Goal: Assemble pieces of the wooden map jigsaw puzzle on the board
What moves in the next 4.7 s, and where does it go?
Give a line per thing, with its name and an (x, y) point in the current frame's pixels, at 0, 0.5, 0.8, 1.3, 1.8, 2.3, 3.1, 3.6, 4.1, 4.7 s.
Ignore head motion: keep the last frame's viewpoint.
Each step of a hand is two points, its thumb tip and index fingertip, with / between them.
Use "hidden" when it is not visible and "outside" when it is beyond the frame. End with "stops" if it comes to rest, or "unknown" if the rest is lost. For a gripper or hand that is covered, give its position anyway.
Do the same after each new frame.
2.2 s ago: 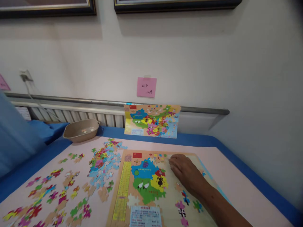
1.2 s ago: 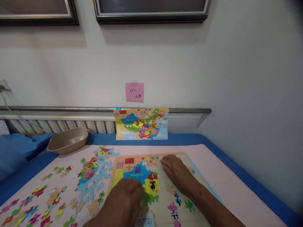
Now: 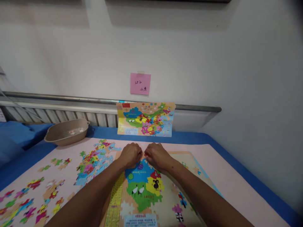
left hand: (139, 153)/(138, 157) (138, 154)/(140, 157) (139, 154)/(141, 157) (138, 155)/(141, 158) (144, 156)/(144, 157) (144, 155)/(145, 157) (141, 154)/(143, 155) stops
right hand: (147, 156)/(149, 157) (146, 155)/(148, 157) (146, 156)/(148, 157) (146, 155)/(148, 157) (146, 156)/(148, 157) (154, 149)/(151, 150) (149, 156)/(148, 156) (147, 157)/(147, 157) (147, 157)/(147, 158) (147, 156)/(149, 158)

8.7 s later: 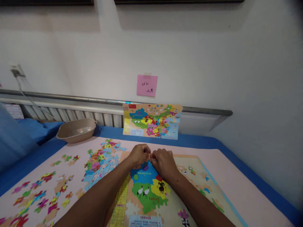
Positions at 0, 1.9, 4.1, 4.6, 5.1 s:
left hand: (144, 155)/(149, 153) (148, 154)/(149, 155) (151, 153)/(148, 154) stops
right hand: (152, 158)/(154, 159) (152, 159)/(153, 157) (161, 160)/(161, 161) (163, 161)/(163, 163) (162, 162)/(164, 165)

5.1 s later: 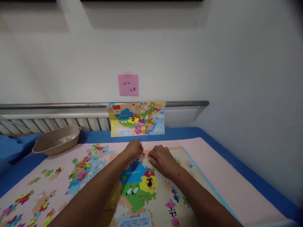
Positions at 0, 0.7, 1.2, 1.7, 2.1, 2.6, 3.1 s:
right hand: (150, 158)/(152, 160) (150, 158)/(152, 160) (150, 159)/(152, 160) (150, 159)/(150, 160) (164, 153)/(159, 151) (172, 152)/(168, 156) (166, 155)/(164, 156)

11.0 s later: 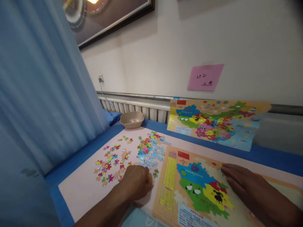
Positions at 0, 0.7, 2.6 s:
small yellowish puzzle piece: hidden (117, 148) (184, 199)
left hand: (148, 177)/(145, 183) (115, 154)/(117, 157) (185, 201)/(177, 196)
right hand: (227, 176)/(220, 171) (229, 175)/(223, 168) (190, 202)/(187, 200)

